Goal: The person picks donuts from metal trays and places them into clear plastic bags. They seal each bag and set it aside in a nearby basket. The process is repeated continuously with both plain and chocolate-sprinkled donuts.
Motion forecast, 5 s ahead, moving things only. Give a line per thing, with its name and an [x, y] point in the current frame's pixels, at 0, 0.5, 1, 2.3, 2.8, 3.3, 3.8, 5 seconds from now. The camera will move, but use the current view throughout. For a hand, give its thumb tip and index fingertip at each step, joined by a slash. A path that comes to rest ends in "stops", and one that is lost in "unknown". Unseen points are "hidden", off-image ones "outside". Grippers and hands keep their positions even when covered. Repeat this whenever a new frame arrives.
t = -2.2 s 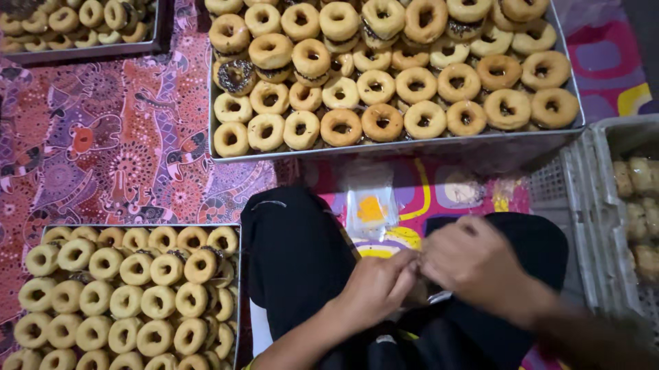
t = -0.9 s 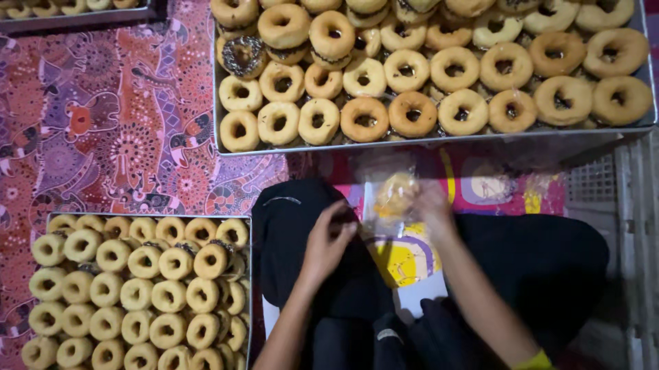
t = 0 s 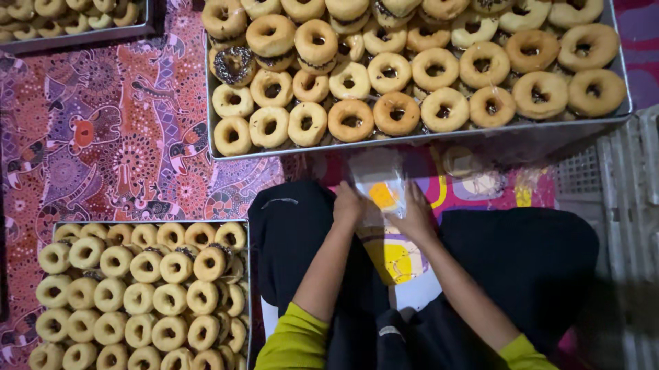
chocolate-sprinkled donut: [596, 92] [596, 92] [596, 92] [414, 244] [412, 260] [422, 358] [385, 333] [454, 161]
clear bag with yellow logo: [379, 193] [374, 193] [380, 189] [410, 223] [412, 258] [425, 346] [385, 326] [454, 161]
left hand: [361, 195]/[347, 184] [363, 188]/[359, 168] [363, 181]/[341, 171] [406, 224]/[406, 202] [407, 255]/[384, 220] [411, 329]/[425, 324] [369, 285]/[376, 282] [358, 201]/[352, 189]
right hand: [386, 212]/[407, 177] [371, 183]/[377, 180] [389, 208]/[388, 186] [441, 252]/[442, 213] [432, 270]/[432, 252] [451, 292]/[457, 276] [388, 291]/[383, 284] [453, 167]/[465, 169]

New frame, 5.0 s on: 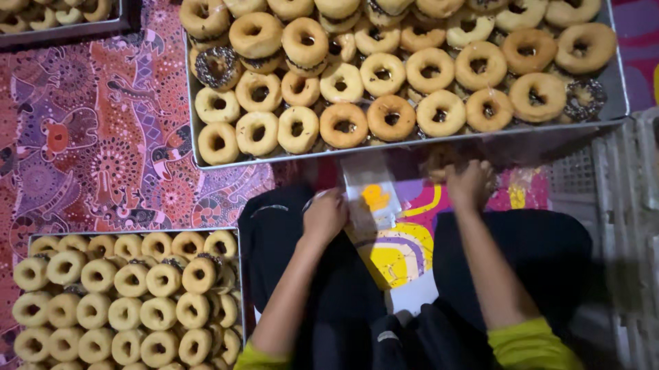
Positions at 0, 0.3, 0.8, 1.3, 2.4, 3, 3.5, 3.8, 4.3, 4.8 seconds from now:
chocolate-sprinkled donut: [443, 162] [441, 164] [441, 164] [441, 164] [441, 164] [441, 164] [441, 164] [441, 164] [495, 199] [582, 255]
chocolate-sprinkled donut: [537, 98] [537, 98] [537, 98] [550, 103] [409, 211] [442, 318] [402, 313] [302, 239] [434, 160] [562, 277]
clear bag with yellow logo: [443, 162] [440, 164] [440, 164] [440, 164] [440, 164] [440, 164] [440, 164] [440, 164] [493, 197] [586, 255]
clear bag with yellow logo: [371, 193] [372, 200] [355, 202] [359, 196] [417, 229] [445, 325] [403, 314] [302, 242] [437, 160] [571, 277]
left hand: [348, 205]/[343, 193] [360, 210]/[344, 169] [325, 189]/[342, 185] [338, 190]/[364, 185] [408, 231]/[418, 221] [429, 300]/[436, 293] [384, 278]/[406, 269] [295, 272]/[292, 265] [417, 175]/[412, 168] [449, 259]/[456, 240]
right hand: [441, 168]/[453, 170] [349, 186]/[352, 177] [377, 239]/[368, 215] [549, 129]/[553, 118] [446, 259]/[462, 215] [467, 281]/[462, 262] [400, 299]/[397, 287] [338, 249]/[334, 246] [442, 168]/[444, 168] [579, 288]/[641, 243]

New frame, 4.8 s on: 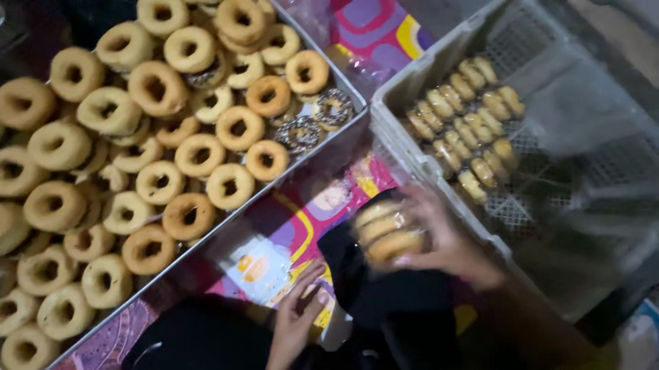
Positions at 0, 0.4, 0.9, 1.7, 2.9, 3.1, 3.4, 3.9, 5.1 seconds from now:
chocolate-sprinkled donut: [387, 228] [536, 118] hidden hidden hidden hidden hidden hidden hidden
chocolate-sprinkled donut: [396, 248] [526, 128] hidden hidden hidden hidden hidden hidden hidden
chocolate-sprinkled donut: [188, 217] [188, 217] [188, 217] [188, 217] [279, 285] [252, 309] [244, 311] [310, 368] [268, 280]
clear bag with yellow logo: [387, 228] [535, 119] hidden hidden hidden hidden hidden hidden hidden
clear bag with yellow logo: [396, 248] [526, 128] hidden hidden hidden hidden hidden hidden hidden
clear bag with yellow logo: [252, 265] [252, 265] [252, 265] [245, 277] [203, 309] [225, 312] [239, 317] [308, 366] [267, 281]
left hand: [319, 292]/[318, 268] [273, 293]/[271, 274] [229, 280]/[227, 275] [202, 302]/[172, 294] [182, 342]/[193, 297] [204, 331]/[202, 299] [228, 340]/[224, 312] outside/[281, 369] [233, 358]/[205, 345]
right hand: [403, 255]/[419, 187] [534, 111]/[565, 73] [404, 158]/[403, 138] [225, 253]/[235, 258] [284, 288]/[267, 279] [263, 329]/[248, 290] [247, 337]/[238, 333] [289, 300]/[278, 294] [264, 287]/[261, 269]

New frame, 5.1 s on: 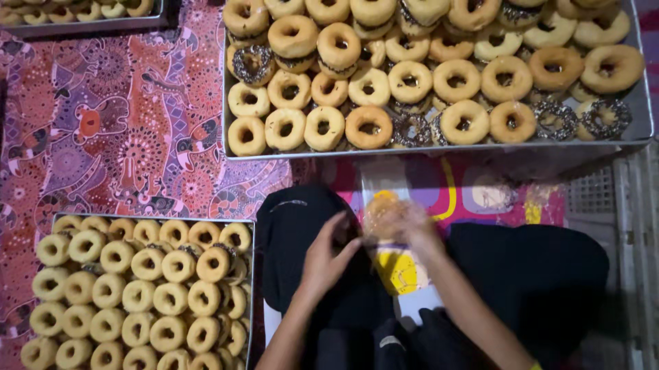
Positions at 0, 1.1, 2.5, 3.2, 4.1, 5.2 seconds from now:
chocolate-sprinkled donut: [384, 216] [443, 185] [443, 185] [443, 185] hidden hidden
chocolate-sprinkled donut: [463, 122] [463, 122] [437, 277] [438, 315] [426, 181] [450, 177]
clear bag with yellow logo: [384, 216] [443, 185] [443, 185] [443, 185] hidden hidden
clear bag with yellow logo: hidden [345, 200] [436, 270] [437, 313] [426, 181] [450, 177]
clear bag with yellow logo: hidden [387, 200] [387, 200] [387, 200] [387, 200] [352, 182]
left hand: [352, 245]/[339, 220] [326, 188]/[350, 184] [424, 245]/[430, 232] [421, 297]/[450, 287] [369, 236]/[356, 203] [348, 180]/[365, 174]
right hand: [391, 218]/[396, 204] [448, 161]/[444, 158] [466, 242]/[459, 230] [414, 325]/[405, 300] [430, 194]/[441, 175] [494, 138]/[512, 130]

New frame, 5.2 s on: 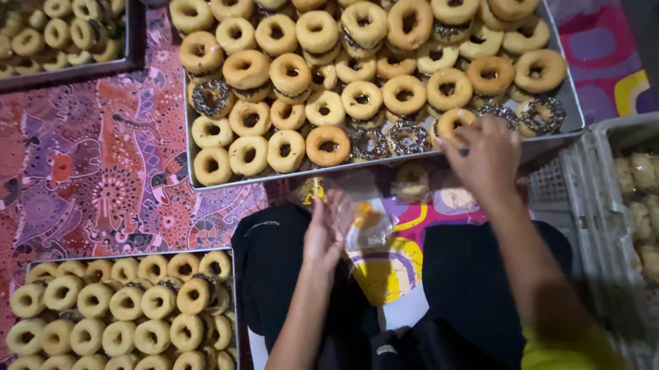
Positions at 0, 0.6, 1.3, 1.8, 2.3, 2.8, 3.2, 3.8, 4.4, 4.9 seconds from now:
chocolate-sprinkled donut: [411, 181] [411, 181] [411, 181] [411, 181] [411, 181] [411, 181] [492, 216] outside hidden hidden
chocolate-sprinkled donut: [456, 127] [419, 244] [409, 252] [395, 301] [381, 291] [306, 261] [419, 184] [648, 324] hidden hidden
clear bag with yellow logo: [411, 181] [411, 181] [411, 181] [411, 181] [411, 181] [411, 181] [492, 216] outside hidden hidden
clear bag with yellow logo: [321, 201] [387, 207] [411, 262] [397, 311] [379, 301] [302, 261] [421, 182] outside hidden hidden
left hand: [319, 200]/[336, 193] [381, 198]/[399, 193] [410, 264]/[389, 224] [403, 311]/[413, 309] [358, 267]/[365, 267] [292, 279]/[289, 275] [409, 188]/[403, 188] [337, 229]/[333, 214] [275, 243]/[272, 229] [361, 234]/[343, 204]
right hand: [437, 146]/[452, 138] [446, 255]/[418, 233] [427, 235]/[422, 230] [478, 217]/[478, 197] [394, 263]/[383, 264] [329, 259]/[328, 260] [426, 189]/[436, 191] [644, 349]/outside outside [358, 213]/[364, 208]

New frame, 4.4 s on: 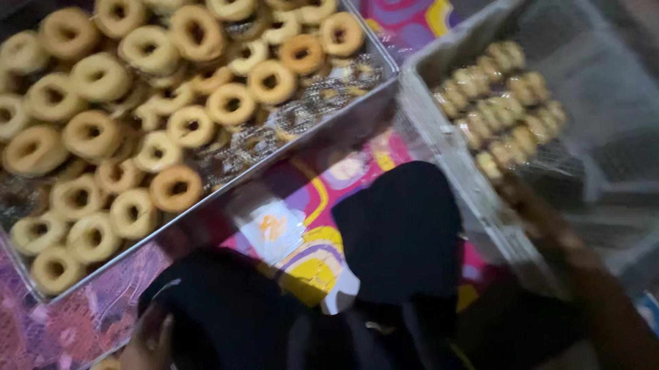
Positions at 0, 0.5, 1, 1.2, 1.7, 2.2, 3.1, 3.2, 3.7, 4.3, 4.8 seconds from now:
chocolate-sprinkled donut: [176, 189] [176, 189] [176, 189] [176, 189] [216, 204] [266, 268] [256, 287] [235, 304] [221, 279] [262, 297] [226, 306]
clear bag with yellow logo: [270, 225] [264, 236] [232, 252] [175, 281] [175, 265] [241, 248] [242, 274] [223, 300] [213, 279] [260, 290] [226, 302]
left hand: [168, 312]/[159, 299] [265, 245]/[235, 226] [207, 256]/[213, 243] [139, 300]/[156, 276] [133, 277]/[151, 251] [216, 257]/[210, 227] [209, 289]/[221, 269] [191, 305]/[209, 284] [204, 277]/[212, 270] [231, 296]/[243, 283] [290, 367]/[299, 353]
right hand: [509, 213]/[503, 185] [249, 229]/[254, 221] [225, 276]/[209, 240] [185, 264]/[166, 259] [213, 204]/[203, 199] [274, 247]/[258, 242] [267, 237]/[265, 239] [274, 213]/[270, 216] [239, 284]/[211, 228] [264, 281]/[245, 274] [323, 341]/[294, 314]

